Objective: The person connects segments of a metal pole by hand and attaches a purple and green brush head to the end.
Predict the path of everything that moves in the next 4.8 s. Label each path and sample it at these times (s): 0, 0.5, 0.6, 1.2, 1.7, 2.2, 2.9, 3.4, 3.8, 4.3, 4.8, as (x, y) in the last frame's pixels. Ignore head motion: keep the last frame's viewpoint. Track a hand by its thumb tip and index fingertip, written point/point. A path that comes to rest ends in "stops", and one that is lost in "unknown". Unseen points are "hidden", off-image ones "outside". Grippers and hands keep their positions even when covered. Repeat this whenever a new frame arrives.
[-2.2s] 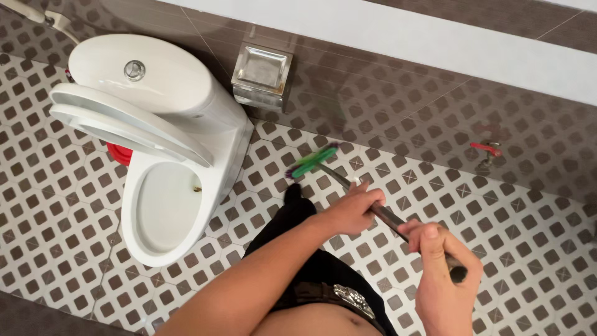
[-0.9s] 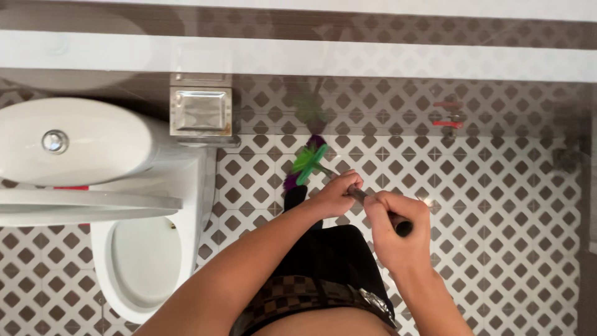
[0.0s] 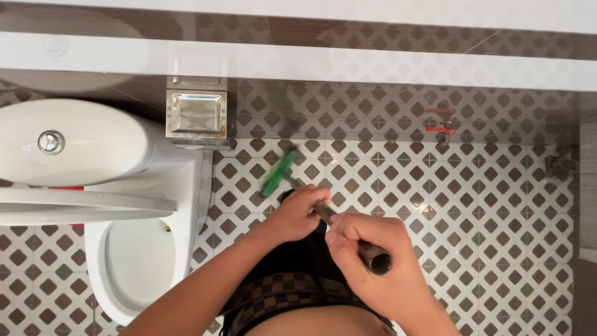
metal-handled broom with green and purple brush head: (323, 210) (278, 193) (282, 192) (345, 200) (354, 208) (311, 199) (317, 189) (371, 204) (358, 210) (292, 209) (324, 208)
left hand: (320, 214)/(322, 205) (281, 194)/(278, 190) (287, 195)/(284, 192) (344, 208)/(344, 203) (351, 217)/(352, 208) (306, 206)/(306, 201) (317, 196)/(318, 191) (366, 212)/(373, 207) (347, 219)/(355, 214) (288, 214)/(292, 206) (322, 215)/(325, 211)
right hand: (333, 237)/(359, 256) (295, 218)/(320, 219) (302, 216)/(324, 219) (367, 223)/(378, 240) (351, 247)/(387, 260) (328, 233)/(360, 246) (345, 204)/(344, 210) (392, 222)/(389, 239) (384, 247)/(410, 273) (321, 238)/(336, 250) (350, 228)/(357, 243)

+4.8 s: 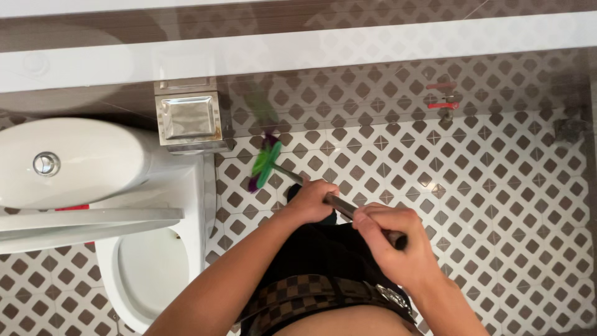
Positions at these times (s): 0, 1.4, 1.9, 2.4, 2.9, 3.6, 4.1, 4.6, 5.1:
metal-handled broom with green and purple brush head: (331, 200) (406, 250) outside outside outside outside outside outside outside
left hand: (330, 207)/(333, 203) (392, 252)/(395, 247) outside outside outside outside outside outside outside
right hand: (360, 219)/(368, 234) (430, 295)/(461, 266) outside outside outside outside outside outside outside

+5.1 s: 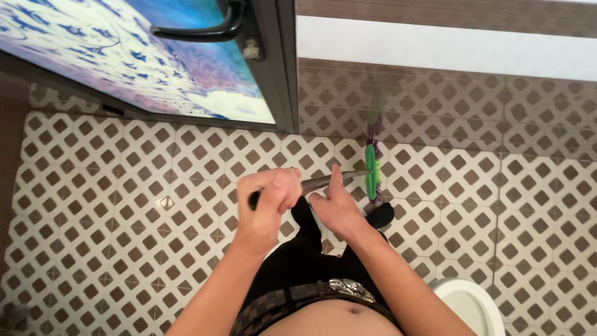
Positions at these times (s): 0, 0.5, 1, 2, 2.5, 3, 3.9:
metal-handled broom with green and purple brush head: (317, 183) (337, 188) (300, 182) (373, 194) (335, 183) (308, 184) (367, 186)
left hand: (282, 177)/(277, 206) (330, 188)/(326, 200) (338, 188)/(328, 206) (382, 215)/(365, 226) (350, 199)/(345, 203) (349, 201)/(326, 214) (374, 196)/(357, 206)
right hand: (314, 196)/(341, 167) (311, 200)/(320, 173) (286, 189)/(279, 188) (349, 207)/(352, 197) (309, 198)/(311, 188) (298, 192)/(296, 189) (347, 194)/(348, 188)

